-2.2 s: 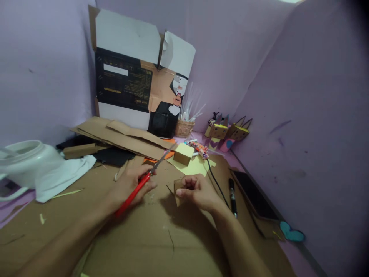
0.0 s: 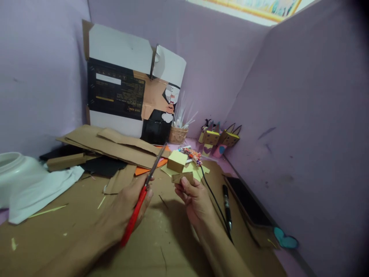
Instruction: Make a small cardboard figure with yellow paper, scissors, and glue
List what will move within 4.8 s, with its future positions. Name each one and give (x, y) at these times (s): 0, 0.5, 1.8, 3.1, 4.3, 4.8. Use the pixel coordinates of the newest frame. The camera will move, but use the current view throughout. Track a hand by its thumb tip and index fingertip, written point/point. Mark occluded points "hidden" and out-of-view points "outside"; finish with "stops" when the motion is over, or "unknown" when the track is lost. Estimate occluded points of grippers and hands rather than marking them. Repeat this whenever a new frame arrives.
scissors with red and yellow handles: (145, 189) (150, 199) (149, 201) hidden hidden (127, 185)
small brown cardboard piece: (182, 178) (184, 179) (183, 181) (179, 183) (174, 189) (171, 190)
left hand: (152, 189)/(155, 180) (148, 204)/(161, 190) (144, 203)/(151, 203) unknown
right hand: (182, 178)/(183, 179) (182, 179)/(182, 178) (177, 182)/(178, 183) (176, 184)/(180, 188) (170, 189)/(171, 185) (169, 191)/(169, 175)

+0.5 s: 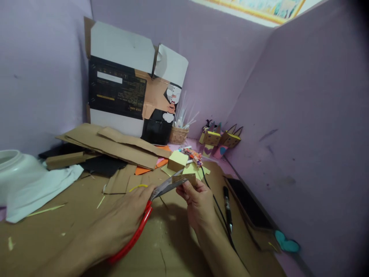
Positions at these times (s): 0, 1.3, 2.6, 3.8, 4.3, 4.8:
scissors with red and yellow handles: (150, 200) (149, 201) hidden hidden (127, 185) (125, 183)
small brown cardboard piece: (185, 180) (183, 182) (179, 184) (174, 189) (171, 191) (168, 192)
left hand: (148, 205)/(161, 190) (144, 204)/(151, 203) unknown
right hand: (182, 180)/(183, 179) (178, 183)/(179, 184) (177, 185)/(180, 189) (171, 190)/(172, 185) (169, 192)/(170, 175) (161, 196)/(164, 191)

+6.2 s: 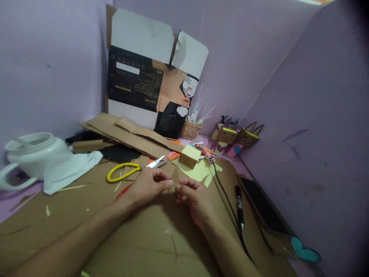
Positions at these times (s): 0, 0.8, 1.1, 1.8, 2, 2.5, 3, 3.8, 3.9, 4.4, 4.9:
scissors with red and yellow handles: (140, 169) (140, 169) (140, 169) (140, 169) (140, 169) (140, 169) (140, 169) (141, 173) (141, 173) (147, 169) (152, 176)
small brown cardboard piece: (174, 182) (174, 192) (174, 192) (178, 188) (178, 187) (178, 187) (178, 186) (180, 185) (180, 183) (182, 182) (187, 180)
left hand: (174, 184)/(169, 186) (175, 190)/(169, 194) (174, 192)/(169, 195) (173, 194)/(166, 199) (173, 193)/(167, 199) (175, 193)/(170, 199) (171, 192)/(170, 200) (144, 179)/(142, 179) (141, 179)/(138, 175) (146, 176)/(145, 165) unknown
right hand: (175, 188)/(179, 184) (175, 184)/(176, 192) (174, 185)/(177, 191) (177, 183)/(178, 194) (176, 184)/(176, 192) (177, 185)/(178, 190) (177, 187)/(179, 189) (184, 179)/(184, 181) (184, 178)/(184, 180) (187, 177)/(187, 179) (188, 176)/(188, 177)

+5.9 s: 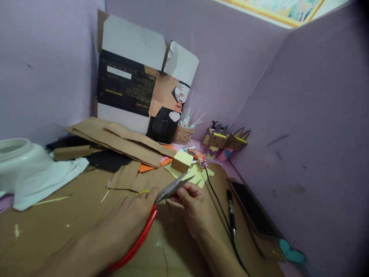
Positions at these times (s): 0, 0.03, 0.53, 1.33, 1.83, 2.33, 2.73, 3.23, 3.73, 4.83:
scissors with red and yellow handles: (154, 205) (154, 205) (156, 206) (155, 194) (147, 186) (151, 188) (151, 187) hidden hidden (152, 201)
small brown cardboard piece: (172, 195) (172, 196) (173, 196) (162, 203) (167, 193) (174, 190) (175, 188) (187, 181) stops
left hand: (148, 208)/(160, 201) (147, 208)/(160, 201) (141, 216)/(161, 201) (158, 204)/(163, 189) (159, 192)/(157, 179) (162, 192)/(159, 181) (164, 189)/(160, 178) unknown
right hand: (175, 187)/(175, 191) (175, 188)/(176, 191) (176, 186)/(176, 190) (159, 209)/(157, 212) (165, 197)/(168, 195) (171, 191)/(176, 189) (174, 189)/(177, 184) (187, 182)/(191, 179) (189, 183)/(192, 179) (188, 185)/(190, 181)

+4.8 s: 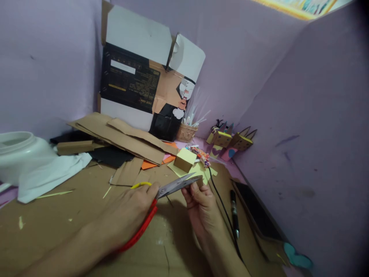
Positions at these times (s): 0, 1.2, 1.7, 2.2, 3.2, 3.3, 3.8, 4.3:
scissors with red and yellow handles: (155, 199) (137, 184) (136, 180) stops
small brown cardboard piece: (194, 182) (187, 183) (165, 207) (163, 199) (162, 202) stops
left hand: (146, 201)/(159, 195) (137, 187)/(141, 179) (160, 205)/(164, 205) (161, 196)/(158, 194) (160, 194)/(158, 190) (161, 196)/(159, 193) (162, 197)/(160, 196) (164, 199)/(162, 198)
right hand: (192, 184)/(194, 180) (185, 183)/(188, 181) (160, 214)/(164, 212) (162, 201)/(162, 204) (162, 204)/(163, 205) (162, 204)/(164, 205) (162, 200)/(160, 200) (162, 200)/(160, 202)

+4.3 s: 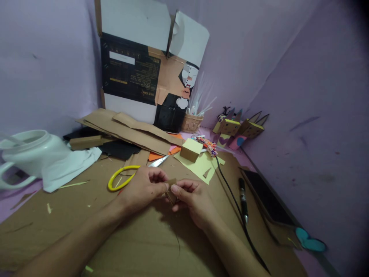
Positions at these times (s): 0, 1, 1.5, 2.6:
small brown cardboard piece: (171, 190) (171, 192) (164, 184) (169, 199)
left hand: (172, 187)/(169, 186) (172, 186)/(169, 188) (167, 173)/(162, 174) (172, 186)/(170, 186)
right hand: (169, 187)/(168, 190) (167, 191)/(169, 193) (181, 171)/(173, 185) (169, 193)/(174, 194)

